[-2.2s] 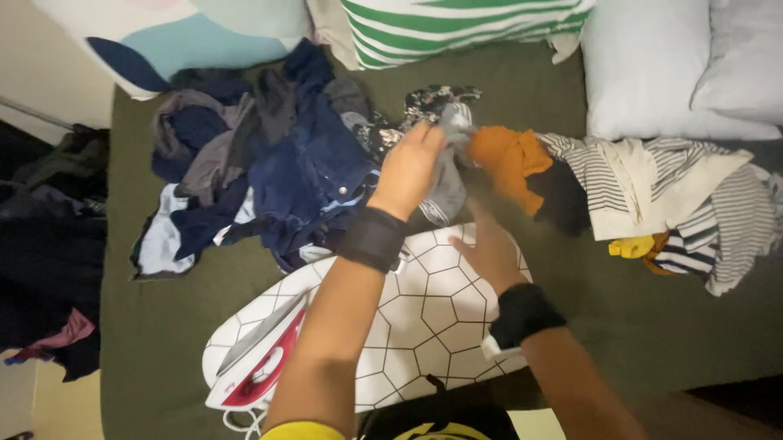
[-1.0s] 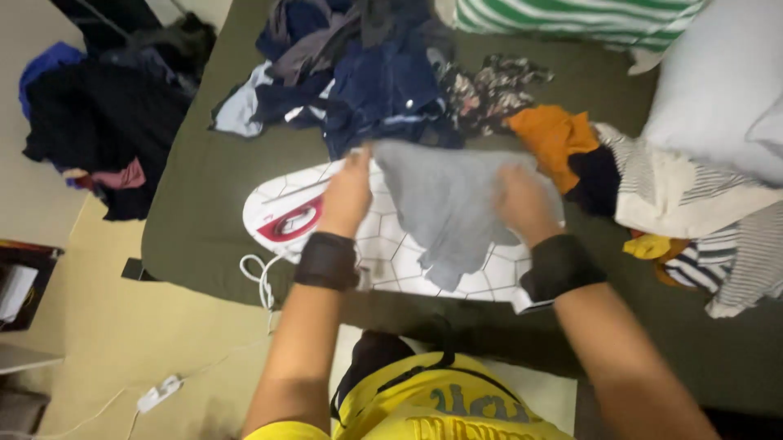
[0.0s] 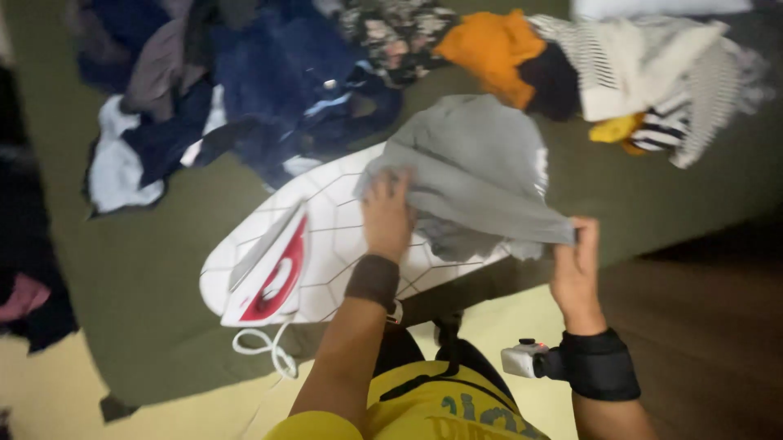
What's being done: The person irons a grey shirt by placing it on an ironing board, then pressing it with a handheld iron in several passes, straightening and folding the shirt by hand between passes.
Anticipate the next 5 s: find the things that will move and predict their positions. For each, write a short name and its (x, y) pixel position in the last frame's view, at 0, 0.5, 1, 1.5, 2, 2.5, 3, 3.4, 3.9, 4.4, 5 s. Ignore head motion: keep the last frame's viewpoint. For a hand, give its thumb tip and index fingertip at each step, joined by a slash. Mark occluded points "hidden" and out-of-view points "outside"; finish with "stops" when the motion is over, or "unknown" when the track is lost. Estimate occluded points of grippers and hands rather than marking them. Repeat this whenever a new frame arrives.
grey shirt with striped collar: (467, 174) (487, 200) (518, 266) (533, 361) (542, 410) (514, 103) (419, 180) (410, 195) (410, 172) (433, 169) (433, 169)
red and white iron: (272, 275) (272, 275) (272, 275) (272, 275) (272, 275) (272, 275) (272, 275) (272, 275) (272, 275) (255, 260) (300, 229)
left hand: (421, 215)/(411, 172) (398, 235)/(397, 206) (399, 410)/(407, 387) outside outside outside (310, 330)/(323, 307) (311, 327)/(317, 317) (310, 278)/(306, 270) (291, 266)/(294, 253) (308, 242)/(299, 216)
right hand: (557, 241)/(557, 227) (581, 289)/(615, 264) (681, 310)/(704, 311) outside outside outside (601, 217)/(585, 205) (557, 251)/(541, 244) (467, 243)/(454, 245) (424, 250)/(409, 242) (362, 230)/(349, 219)

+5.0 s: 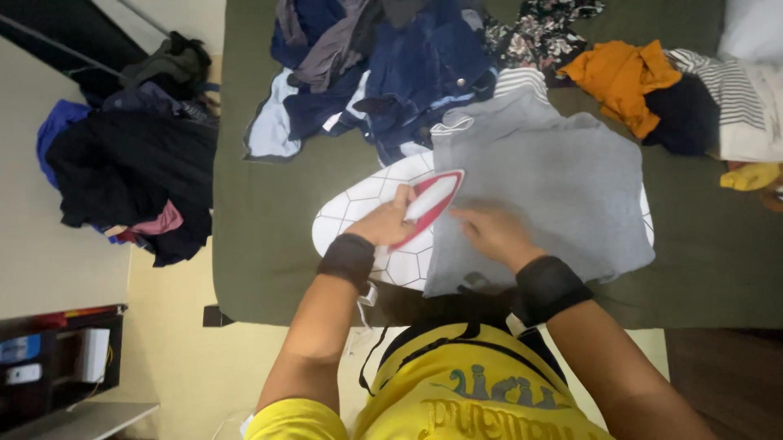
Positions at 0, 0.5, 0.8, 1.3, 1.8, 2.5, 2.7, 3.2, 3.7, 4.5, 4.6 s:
grey shirt with striped collar: (538, 189) (538, 189) (538, 189) (538, 189) (538, 189) (538, 189) (538, 189) (538, 189) (538, 189) (504, 197) (504, 194)
red and white iron: (423, 208) (464, 212) (476, 216) (475, 214) (470, 212) (464, 209) (464, 208) (466, 207) (455, 231) (479, 218) (487, 235)
left hand: (413, 224)/(411, 199) (451, 211)/(454, 196) (464, 214)/(466, 200) (467, 215)/(470, 201) (467, 213)/(470, 196) (463, 207)/(462, 188) (463, 208)/(464, 188) (456, 214)/(456, 195) (469, 251)/(463, 220) (462, 224)/(461, 202) (455, 243)/(467, 225)
right hand: (465, 226)/(454, 212) (460, 238)/(459, 211) (461, 229)/(462, 221) (464, 229)/(462, 217) (460, 229)/(469, 217) (457, 226)/(465, 209) (458, 225)/(466, 211) (457, 230)/(476, 217) (544, 270)/(551, 237) (607, 259)/(612, 247) (610, 254)/(610, 245)

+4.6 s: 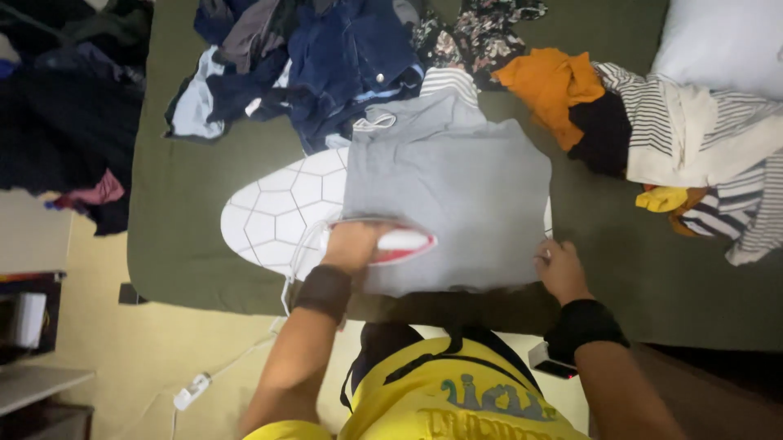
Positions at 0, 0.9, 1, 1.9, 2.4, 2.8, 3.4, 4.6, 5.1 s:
red and white iron: (382, 242) (398, 252) (391, 236) (416, 219) (449, 244) (451, 240) (470, 228) (353, 216) (350, 234)
left hand: (381, 241)/(395, 224) (394, 252)/(411, 239) (384, 236)/(396, 213) (414, 217)/(415, 200) (446, 246)/(459, 234) (450, 242)/(464, 225) (468, 232)/(483, 211) (351, 212)/(364, 196) (346, 229)/(368, 222)
right hand: (537, 261)/(539, 253) (536, 244)/(533, 237) (540, 250)/(534, 241) (546, 254)/(541, 239) (550, 259)/(544, 240) (549, 258)/(552, 244) (547, 260)/(557, 254) (449, 273)/(444, 235) (452, 280)/(447, 240)

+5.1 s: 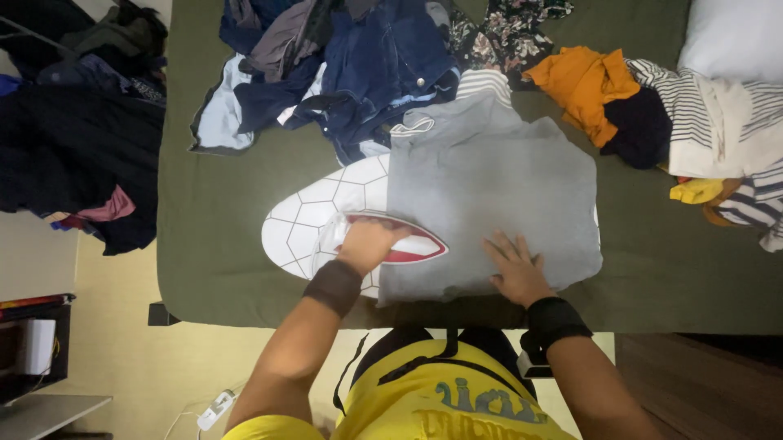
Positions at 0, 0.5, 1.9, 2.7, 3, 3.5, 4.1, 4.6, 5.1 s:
grey shirt with striped collar: (489, 196) (489, 196) (485, 190) (473, 179) (473, 182) (468, 183) (482, 190) stops
red and white iron: (391, 241) (379, 214) (454, 186) (495, 206) (515, 213) (527, 228) (458, 186) (411, 250) (383, 228)
left hand: (387, 236)/(409, 228) (379, 205)/(392, 187) (452, 187)/(445, 170) (489, 210)/(497, 188) (503, 216)/(519, 195) (519, 232)/(535, 224) (452, 184)/(451, 167) (408, 248)/(425, 238) (380, 223)/(398, 204)
right hand: (491, 281)/(484, 242) (493, 281)/(482, 244) (579, 251)/(572, 237) (575, 250)/(574, 241) (569, 252)/(575, 240) (564, 254)/(573, 250) (575, 251)/(579, 243) (488, 265)/(483, 229) (489, 271)/(489, 236)

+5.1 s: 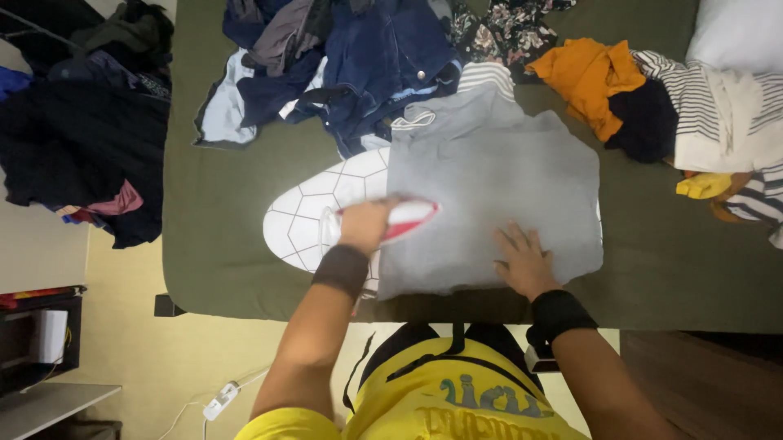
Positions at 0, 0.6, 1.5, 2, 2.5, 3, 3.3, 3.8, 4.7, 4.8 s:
grey shirt with striped collar: (489, 189) (489, 189) (489, 189) (489, 189) (495, 176) (503, 186) stops
red and white iron: (389, 221) (386, 220) (435, 236) (448, 187) (488, 230) (422, 198) (358, 208) (322, 227) stops
left hand: (386, 217)/(405, 197) (383, 217)/(395, 203) (434, 233)/(454, 225) (442, 181)/(447, 166) (488, 230)/(503, 222) (424, 201)/(417, 181) (364, 207)/(350, 189) (374, 197)/(373, 183) (401, 195)/(393, 182) (395, 202)/(386, 196)
right hand: (495, 265)/(496, 230) (495, 269)/(495, 231) (527, 274)/(533, 241) (563, 268)/(570, 239) (578, 259)/(577, 247) (536, 246)/(539, 225) (477, 255)/(475, 222) (460, 263)/(458, 227) (605, 222)/(616, 217) (612, 219)/(620, 220)

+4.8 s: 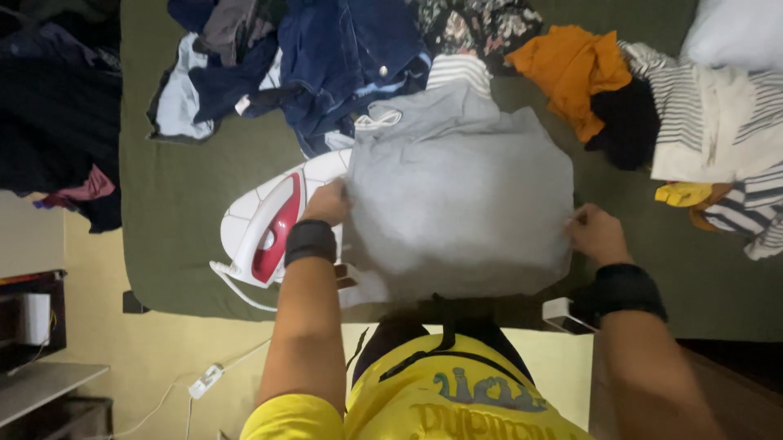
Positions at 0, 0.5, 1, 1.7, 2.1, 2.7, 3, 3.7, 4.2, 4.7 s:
grey shirt with striped collar: (459, 193) (460, 183) (458, 184) (440, 192) stops
red and white iron: (267, 232) (267, 232) (267, 232) (267, 232) (270, 217) (344, 234) (356, 237) (364, 237) (361, 232) (362, 255)
left hand: (351, 201)/(343, 194) (344, 160)/(336, 153) (375, 249)/(379, 235) (318, 235)/(319, 229) (274, 218)/(259, 197) (335, 227)/(335, 200) (350, 231)/(344, 209) (359, 234)/(351, 216) (357, 237)/(368, 211) (374, 272)/(378, 244)
right hand: (567, 222)/(576, 223) (585, 169)/(593, 168) (495, 266)/(493, 252) (486, 263)/(478, 257) (444, 259)/(442, 247) (347, 258)/(345, 230) (362, 258)/(362, 227) (358, 254)/(360, 237) (408, 253)/(410, 239) (506, 273)/(494, 243)

